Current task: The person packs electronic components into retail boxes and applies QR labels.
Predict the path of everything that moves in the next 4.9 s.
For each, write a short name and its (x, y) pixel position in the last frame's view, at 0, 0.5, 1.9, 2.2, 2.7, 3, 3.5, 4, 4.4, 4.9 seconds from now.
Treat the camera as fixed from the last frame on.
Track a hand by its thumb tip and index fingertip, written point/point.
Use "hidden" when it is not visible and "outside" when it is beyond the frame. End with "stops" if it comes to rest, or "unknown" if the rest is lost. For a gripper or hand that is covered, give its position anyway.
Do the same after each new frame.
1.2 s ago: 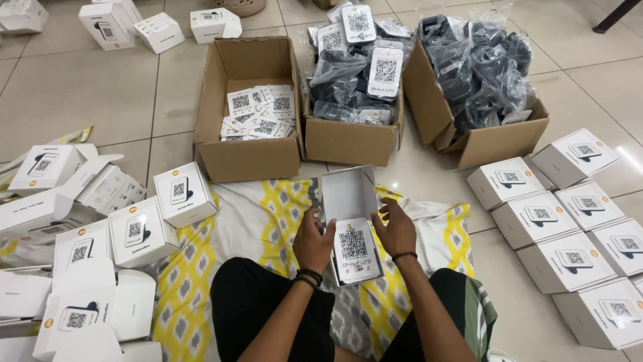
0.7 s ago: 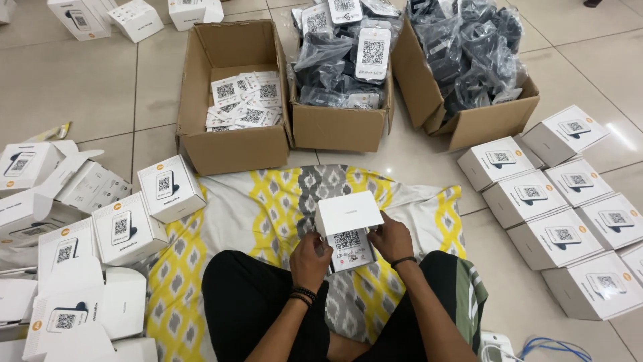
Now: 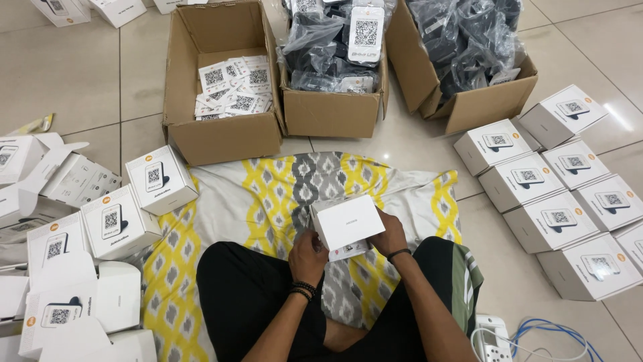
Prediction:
white retail box with QR device inside: (348, 226) (346, 226) (341, 231) (337, 221) (338, 221) (337, 225) (337, 222) (338, 225) (383, 222) (630, 139)
left hand: (325, 243)/(317, 239) (316, 246)/(313, 237) (330, 245)/(313, 229) (316, 224)/(313, 217) (311, 223)/(309, 223) (308, 225)/(306, 216) (324, 222)/(308, 200) (336, 230)/(317, 203) (376, 226)/(366, 197) (536, 151)/(541, 133)
right hand: (366, 225)/(367, 206) (365, 234)/(369, 215) (369, 222)/(368, 213) (366, 210)/(368, 198) (366, 217)/(369, 200) (366, 219)/(369, 202) (360, 217)/(366, 200) (348, 234)/(350, 200) (380, 247)/(393, 204) (587, 170)/outside

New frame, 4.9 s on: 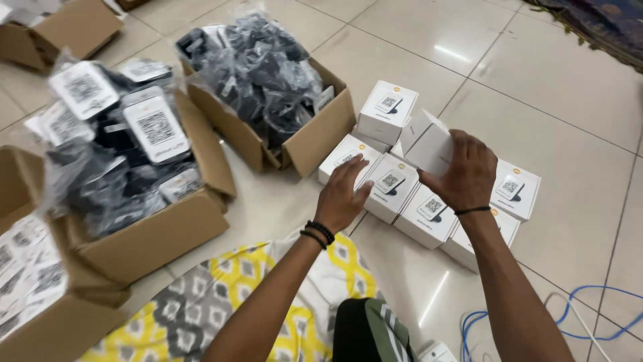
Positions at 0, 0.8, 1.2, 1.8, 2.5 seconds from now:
white retail box with QR device inside: (429, 145) (424, 126) (414, 136) hidden hidden
left hand: (370, 183)/(365, 163) (390, 152)/(392, 134) (280, 241)/(278, 224) outside outside
right hand: (421, 175)/(450, 134) (411, 155)/(413, 132) (348, 196)/(349, 167) outside outside

